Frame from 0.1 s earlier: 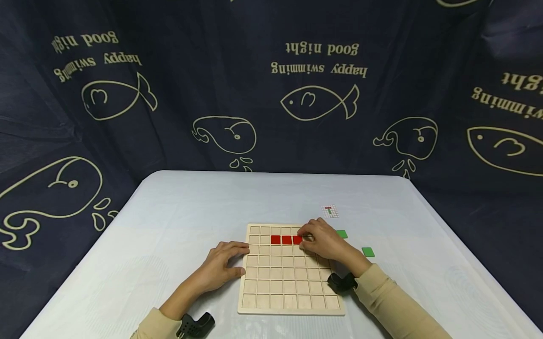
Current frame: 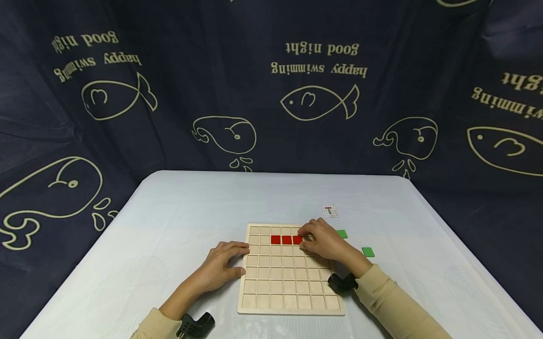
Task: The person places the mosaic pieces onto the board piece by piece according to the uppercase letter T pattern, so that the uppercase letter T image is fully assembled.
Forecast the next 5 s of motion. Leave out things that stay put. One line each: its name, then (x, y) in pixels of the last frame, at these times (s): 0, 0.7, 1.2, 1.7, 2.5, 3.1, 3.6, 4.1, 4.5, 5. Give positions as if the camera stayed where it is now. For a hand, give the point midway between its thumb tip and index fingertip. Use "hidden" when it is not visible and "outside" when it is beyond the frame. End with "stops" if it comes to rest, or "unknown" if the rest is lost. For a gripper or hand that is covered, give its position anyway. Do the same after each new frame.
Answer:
right hand: (300, 242) (310, 237) (319, 234) (328, 232) (336, 233) (341, 234) stops

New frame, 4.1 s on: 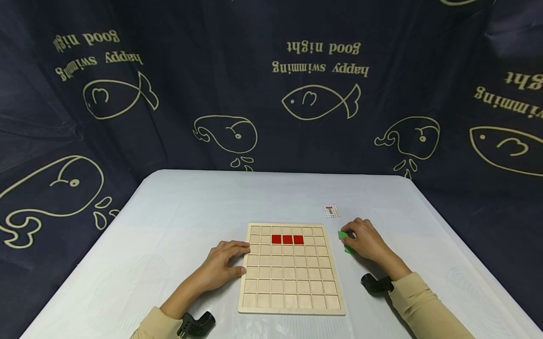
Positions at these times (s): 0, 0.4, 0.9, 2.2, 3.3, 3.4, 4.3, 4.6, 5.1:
green square mosaic tile: (344, 235) (344, 235) (339, 234) (318, 235) (297, 240) (296, 241) (289, 246) stops
right hand: (344, 237) (344, 237) (341, 236) (318, 238) (297, 244) (295, 245) (288, 249) stops

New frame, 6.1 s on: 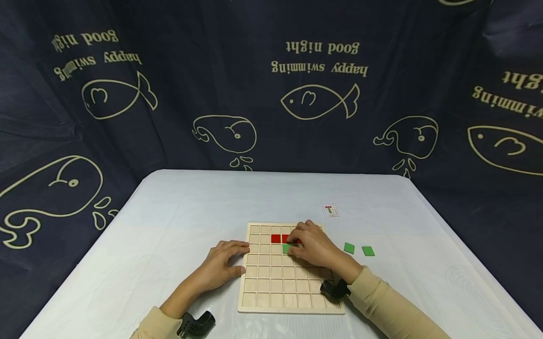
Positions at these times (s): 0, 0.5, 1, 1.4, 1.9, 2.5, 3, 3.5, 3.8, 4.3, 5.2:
right hand: (288, 250) (294, 248) (303, 247) (309, 248) (319, 249) (329, 252) (331, 254) (338, 257) (341, 255) (348, 252) (354, 250)

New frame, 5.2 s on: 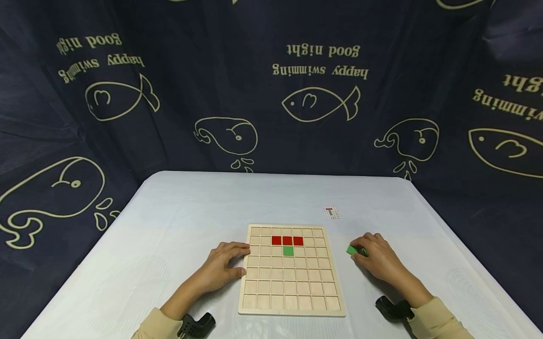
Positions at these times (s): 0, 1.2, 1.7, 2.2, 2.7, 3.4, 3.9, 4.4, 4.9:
green square mosaic tile: (352, 250) (354, 250) (350, 249) (338, 247) (327, 249) (312, 252) (305, 253) (297, 254) (292, 255)
right hand: (354, 253) (359, 253) (355, 252) (343, 250) (331, 252) (316, 255) (309, 256) (300, 257) (295, 258)

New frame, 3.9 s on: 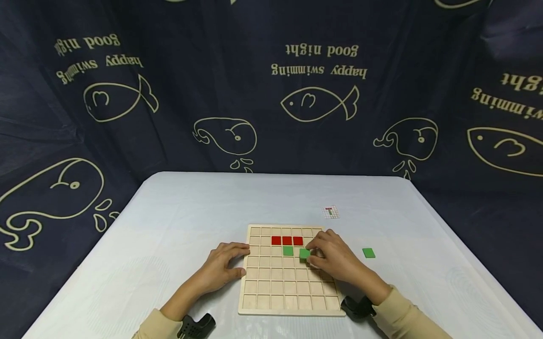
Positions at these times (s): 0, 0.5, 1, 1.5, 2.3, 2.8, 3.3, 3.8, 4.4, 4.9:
green square mosaic tile: (305, 253) (297, 254) (291, 255) (289, 259) stops
right hand: (308, 256) (300, 257) (294, 258) (292, 262) (291, 265) (291, 265) (293, 262) (304, 256) (319, 252) (332, 252)

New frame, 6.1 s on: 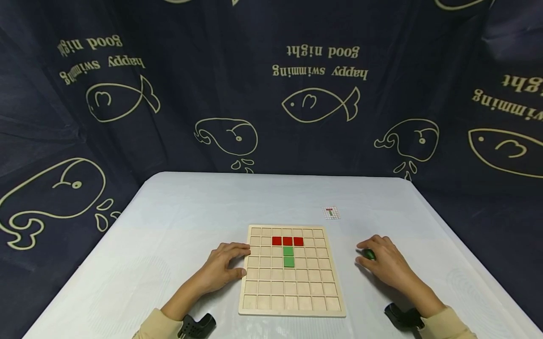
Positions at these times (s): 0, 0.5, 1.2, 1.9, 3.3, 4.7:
green square mosaic tile: (369, 253) (369, 254) (371, 254) (372, 256) (357, 256) (332, 256)
right hand: (359, 255) (366, 256) (372, 259) (376, 261) (361, 260) (335, 259)

